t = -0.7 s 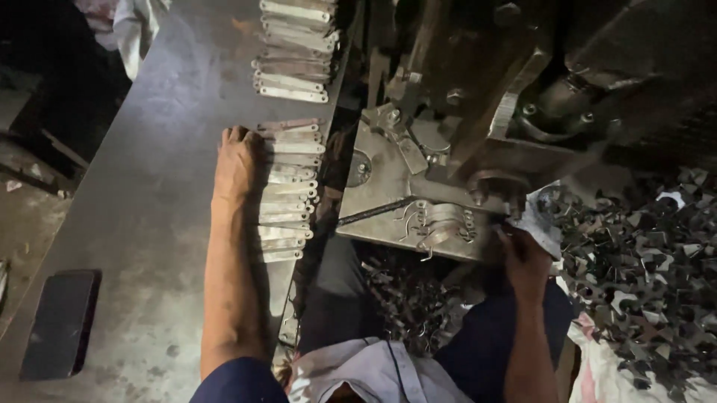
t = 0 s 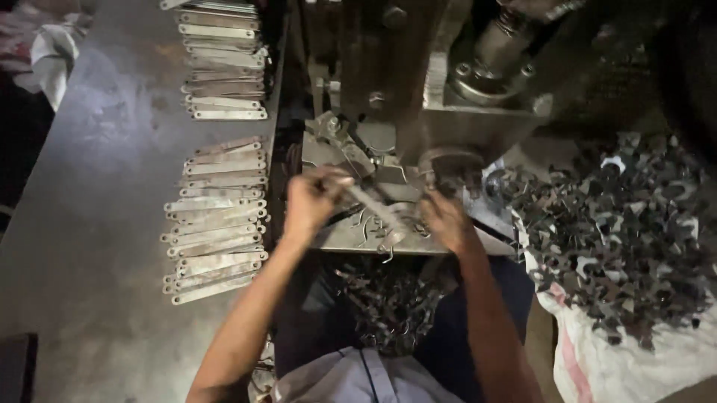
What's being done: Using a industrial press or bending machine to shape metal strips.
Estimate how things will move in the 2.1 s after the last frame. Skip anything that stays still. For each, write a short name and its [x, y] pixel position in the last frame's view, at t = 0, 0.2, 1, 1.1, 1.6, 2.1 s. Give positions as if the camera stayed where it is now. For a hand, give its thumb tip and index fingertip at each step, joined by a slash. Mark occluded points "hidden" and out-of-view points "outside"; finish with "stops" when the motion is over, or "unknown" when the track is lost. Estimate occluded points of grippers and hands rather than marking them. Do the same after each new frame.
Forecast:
flat metal strip: [371, 204] [407, 179] [463, 215] [460, 211] [468, 213] hidden
flat metal strip: [229, 146] [229, 146] [229, 146] [229, 146] [256, 143] [363, 186]
left hand: [339, 177]/[343, 174] [371, 165]/[376, 158] [234, 156]/[232, 134] [205, 148]/[210, 134] [227, 151]/[221, 150] [323, 175]/[327, 163]
right hand: [425, 206]/[420, 192] [446, 197]/[440, 188] [484, 217]/[483, 210] [476, 228]/[477, 223] [472, 229]/[478, 221] [416, 196]/[429, 189]

